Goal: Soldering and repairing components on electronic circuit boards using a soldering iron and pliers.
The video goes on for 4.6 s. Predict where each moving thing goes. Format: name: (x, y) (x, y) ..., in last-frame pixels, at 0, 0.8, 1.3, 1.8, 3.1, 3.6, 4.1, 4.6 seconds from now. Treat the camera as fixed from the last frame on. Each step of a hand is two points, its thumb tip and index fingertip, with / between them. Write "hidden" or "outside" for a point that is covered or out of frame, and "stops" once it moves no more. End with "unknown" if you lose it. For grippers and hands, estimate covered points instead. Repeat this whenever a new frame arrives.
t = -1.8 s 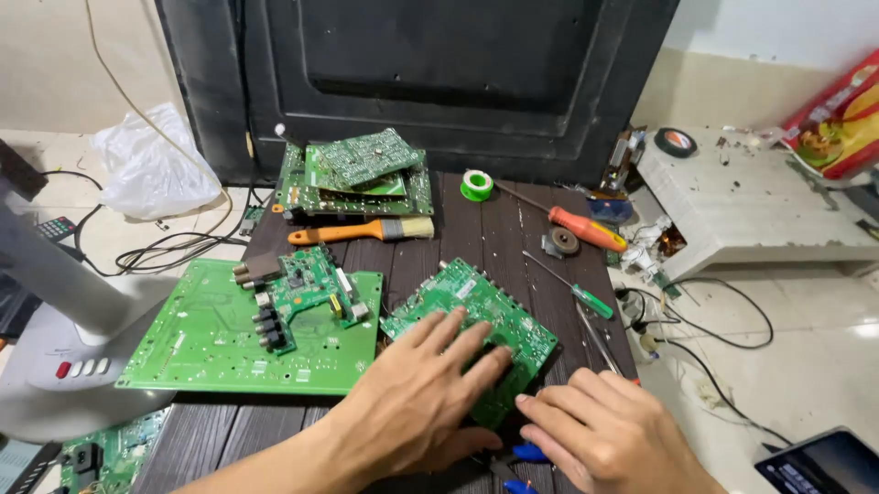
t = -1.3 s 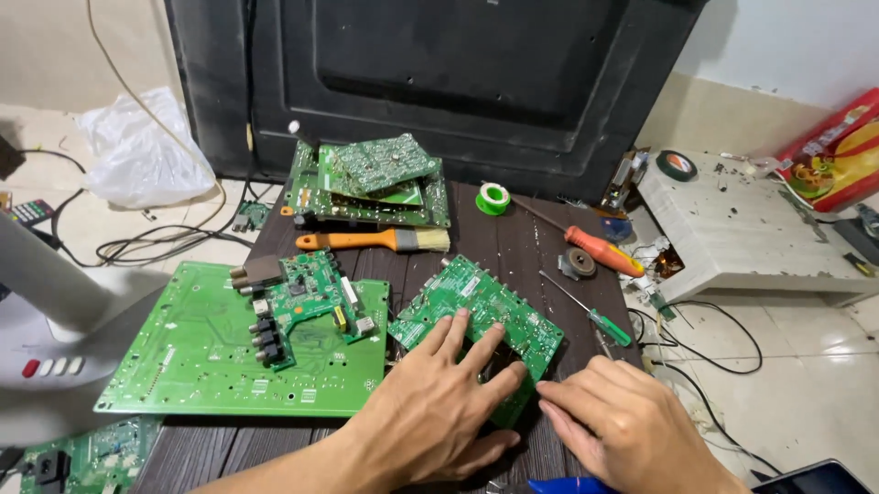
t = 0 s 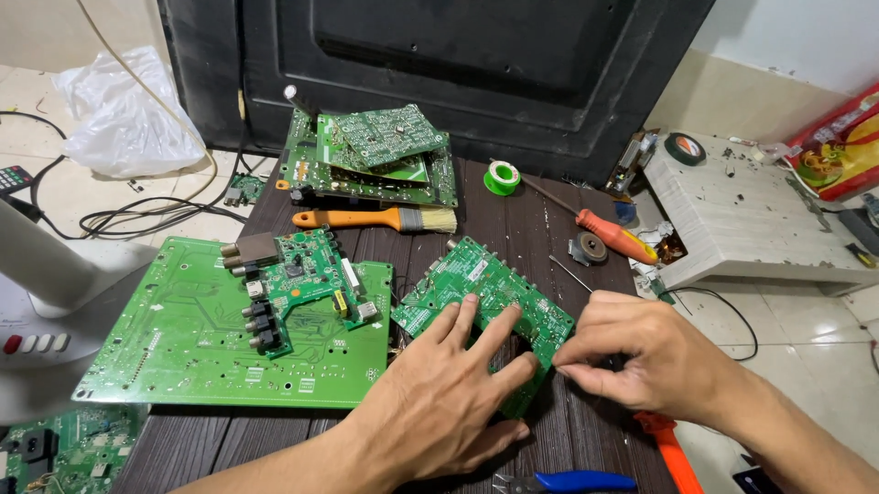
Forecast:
thin copper wire strand: (548, 366) (556, 367) (548, 367) hidden hidden (529, 364) stops
right hand: (558, 369)/(555, 365) (573, 372)/(573, 364) (552, 367)/(561, 365) (550, 374)/(555, 369) (548, 374)/(547, 367) (537, 364)/(540, 362) (536, 364)/(546, 365) (545, 370)/(559, 373)

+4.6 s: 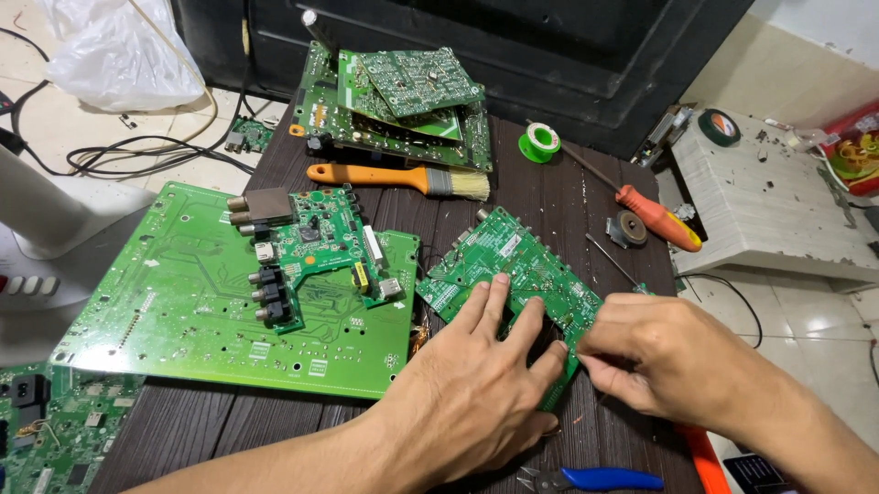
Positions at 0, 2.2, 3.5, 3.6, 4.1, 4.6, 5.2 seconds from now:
orange-handled soldering iron: (696, 439) (696, 439) (819, 309) (830, 298) (740, 340) (718, 350) (721, 359)
thin copper wire strand: (570, 351) (615, 393) hidden hidden hidden hidden hidden
left hand: (554, 428)/(563, 339) (561, 433)/(558, 331) (561, 437)/(547, 330) stops

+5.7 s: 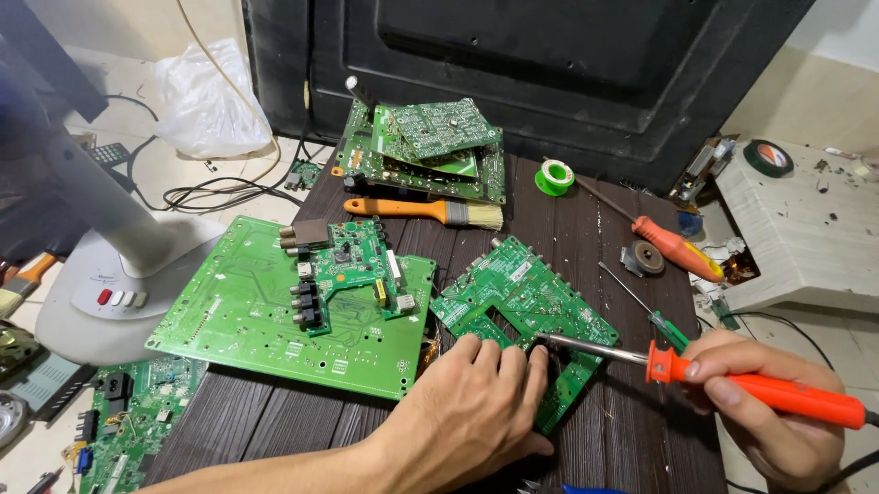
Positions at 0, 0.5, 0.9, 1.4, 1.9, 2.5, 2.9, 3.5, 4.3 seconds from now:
orange-handled soldering iron: (680, 369) (682, 369) (682, 369) (673, 369) (672, 362) (682, 354) (676, 353) (666, 351) (659, 352)
left hand: (557, 444)/(540, 345) (558, 444)/(540, 345) (557, 444)/(540, 342) (557, 444)/(539, 343) (556, 445)/(538, 341) (569, 462)/(548, 347) stops
right hand: (714, 384)/(693, 379) (721, 391)/(698, 381) (726, 395)/(703, 383) (717, 398)/(693, 389) (720, 392)/(695, 381) (739, 384)/(729, 346) (733, 382)/(724, 349) (729, 378)/(721, 348) (718, 379)/(708, 353)

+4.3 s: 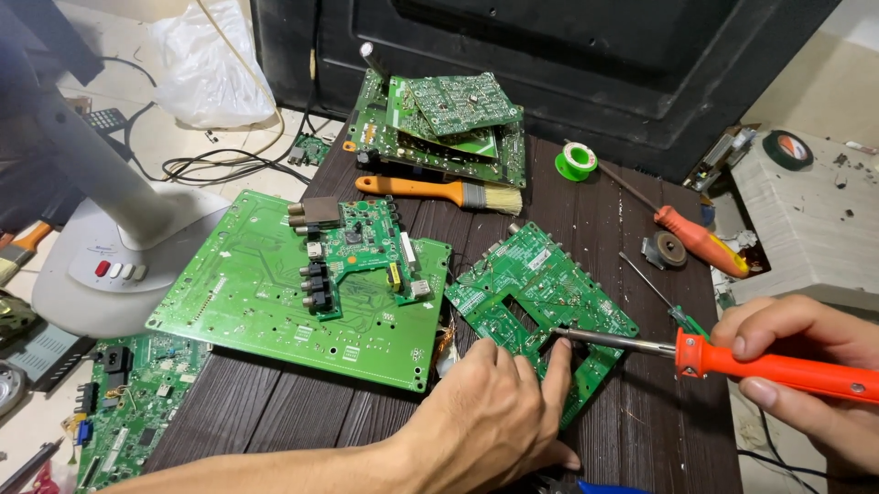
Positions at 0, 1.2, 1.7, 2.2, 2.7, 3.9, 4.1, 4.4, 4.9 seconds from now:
orange-handled soldering iron: (707, 357) (729, 356) (823, 389) (806, 410) (718, 350) (705, 342) stops
right hand: (751, 383)/(741, 354) (776, 386)/(772, 353) (876, 426)/(861, 393) (866, 454)/(863, 416) (763, 376)/(737, 349) (750, 361)/(724, 338) (756, 364)/(729, 341) stops

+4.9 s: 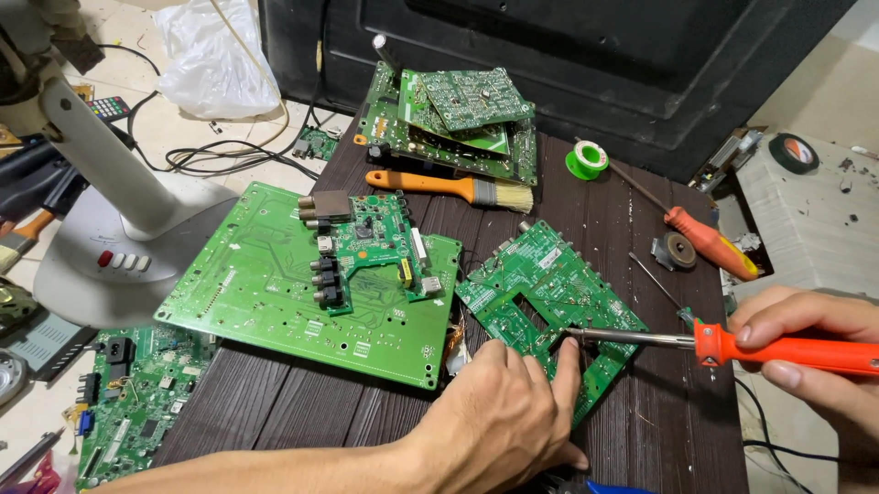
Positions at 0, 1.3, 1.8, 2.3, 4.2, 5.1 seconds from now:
orange-handled soldering iron: (722, 344) hidden hidden outside hidden hidden
left hand: (586, 457)/(572, 340) (603, 417)/(556, 407) (533, 323)/(514, 317) (479, 472)/(440, 360) outside/(423, 349) outside/(424, 352)

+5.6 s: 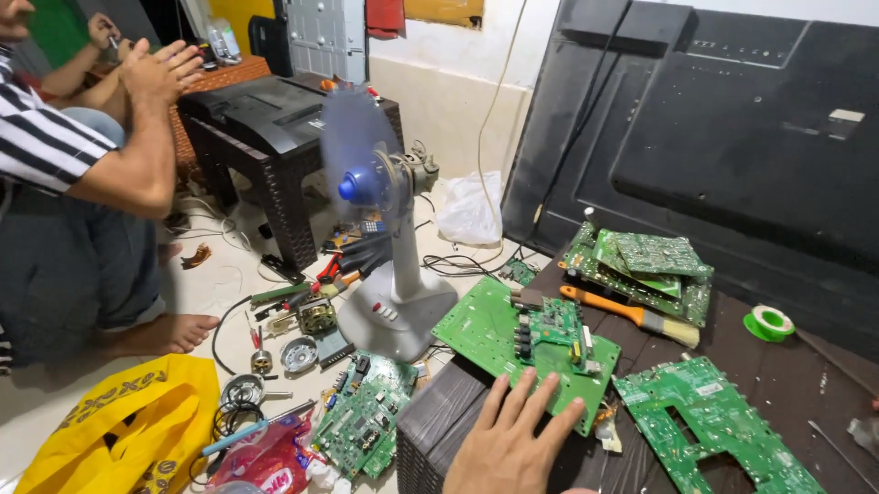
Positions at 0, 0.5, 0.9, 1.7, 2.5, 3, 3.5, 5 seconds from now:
left hand: outside/(583, 399) outside/(598, 405) outside outside outside outside (858, 478)/(854, 481) outside

